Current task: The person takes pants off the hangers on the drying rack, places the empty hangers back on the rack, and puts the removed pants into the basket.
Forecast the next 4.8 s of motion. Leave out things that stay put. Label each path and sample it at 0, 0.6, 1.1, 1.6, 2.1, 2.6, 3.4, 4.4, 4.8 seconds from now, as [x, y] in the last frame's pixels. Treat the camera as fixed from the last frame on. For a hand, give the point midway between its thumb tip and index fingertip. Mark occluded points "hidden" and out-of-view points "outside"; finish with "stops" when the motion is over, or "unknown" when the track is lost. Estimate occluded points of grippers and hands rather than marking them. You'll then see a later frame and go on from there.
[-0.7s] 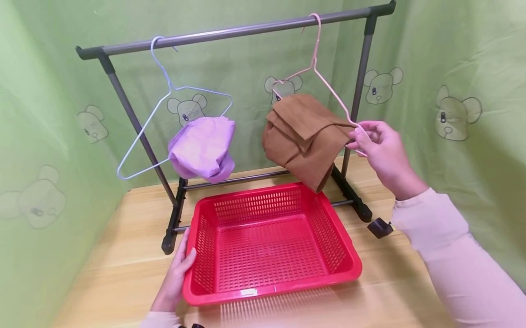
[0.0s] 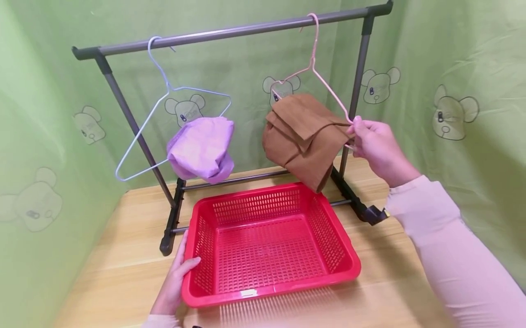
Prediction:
pink wire hanger: [313, 69] [313, 69] [314, 69] [315, 69] [315, 64] [316, 59] [318, 54] [315, 66] [314, 71]
right hand: [359, 126] [355, 119] [358, 120] [359, 118] [359, 116] [361, 114] [363, 113] [368, 125] [368, 132]

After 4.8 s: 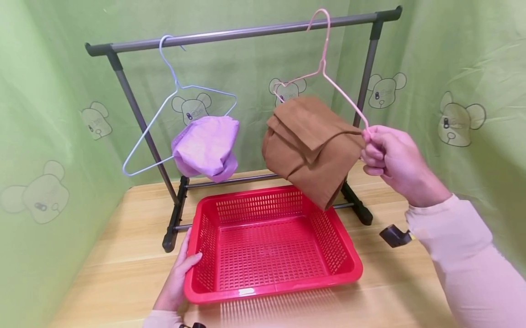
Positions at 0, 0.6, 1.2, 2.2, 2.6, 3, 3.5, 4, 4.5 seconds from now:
pink wire hanger: [323, 74] [315, 88] [314, 96] [312, 98] [307, 99] [304, 101] stops
brown folded pants: [313, 149] [308, 160] [308, 167] [307, 169] [304, 171] [301, 172] stops
left hand: [209, 238] [209, 236] [205, 234] [206, 201] [220, 196] [234, 191] [251, 190] [262, 188] [269, 187]
right hand: [375, 135] [372, 147] [373, 156] [371, 161] [368, 161] stops

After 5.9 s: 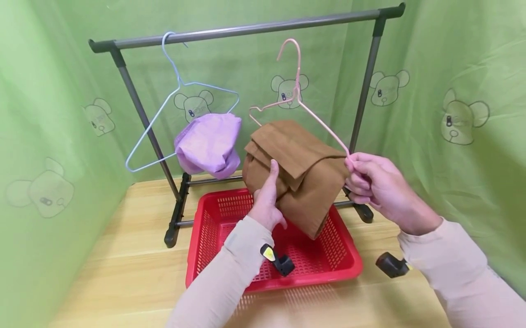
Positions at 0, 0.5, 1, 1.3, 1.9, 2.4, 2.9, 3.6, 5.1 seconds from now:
pink wire hanger: [298, 101] [295, 101] [299, 101] [297, 101] [295, 103] [295, 98] [299, 100] [306, 97] [313, 96]
brown folded pants: [295, 173] [295, 172] [298, 171] [296, 172] [295, 172] [296, 170] [297, 170] [298, 166] [296, 161]
left hand: [281, 176] [289, 176] [290, 178] [285, 176] [285, 177] [285, 177] [289, 171] [292, 165] [285, 162]

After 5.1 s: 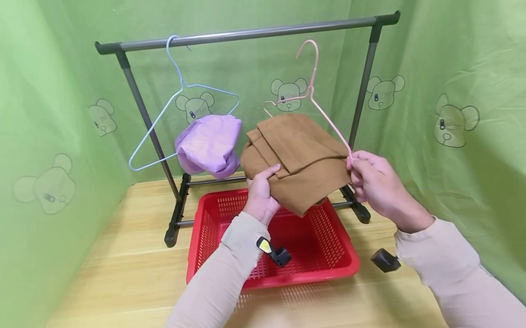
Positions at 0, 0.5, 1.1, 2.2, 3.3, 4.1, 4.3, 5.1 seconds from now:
pink wire hanger: [311, 98] [315, 99] [320, 99] [330, 96] [337, 90] [342, 86] [342, 84] [344, 81]
brown folded pants: [295, 161] [295, 161] [294, 161] [294, 160] [292, 170] [292, 174] [293, 176] [292, 186]
left hand: [284, 162] [282, 162] [277, 162] [275, 163] [272, 165] [273, 168] [273, 170] [270, 179]
right hand: [360, 164] [361, 162] [364, 162] [373, 161] [380, 156] [383, 151] stops

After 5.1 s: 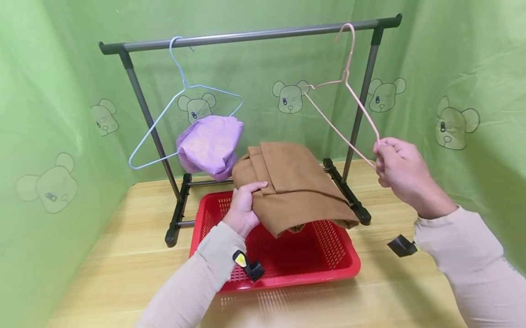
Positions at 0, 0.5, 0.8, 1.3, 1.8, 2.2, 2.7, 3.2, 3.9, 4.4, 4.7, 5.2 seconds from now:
pink wire hanger: [346, 83] [348, 83] [347, 84] [346, 83] [347, 84] [348, 85] [349, 85] [348, 85] [338, 89] stops
brown folded pants: [293, 187] [289, 191] [289, 196] [288, 201] [284, 206] [286, 213] [285, 223] [285, 226] [281, 232] [278, 234] stops
left hand: [271, 180] [266, 183] [273, 185] [273, 191] [272, 194] [271, 198] [273, 210] [268, 210] [254, 214] [250, 216] [250, 213] [264, 230]

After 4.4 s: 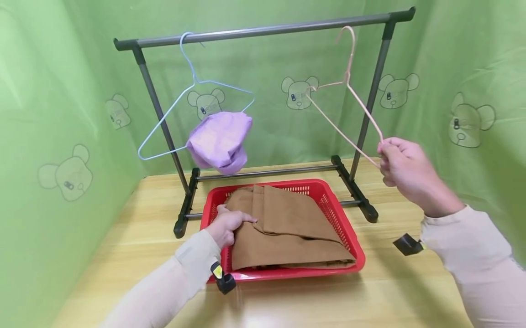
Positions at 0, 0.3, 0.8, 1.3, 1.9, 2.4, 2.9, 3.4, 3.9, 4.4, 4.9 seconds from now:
pink wire hanger: [348, 85] [347, 85] [350, 85] [351, 85] [354, 82] [358, 76] [359, 72] [359, 65] [357, 59] [354, 57] [345, 66]
left hand: [256, 211] [257, 209] [271, 225] [268, 234] [266, 240] [265, 240] [262, 234] [260, 222] [238, 195] [221, 209] [225, 219]
right hand: [388, 148] [387, 150] [390, 149] [392, 149] [394, 147] [396, 143] [394, 137] [393, 132] [391, 125] [386, 119] [377, 121]

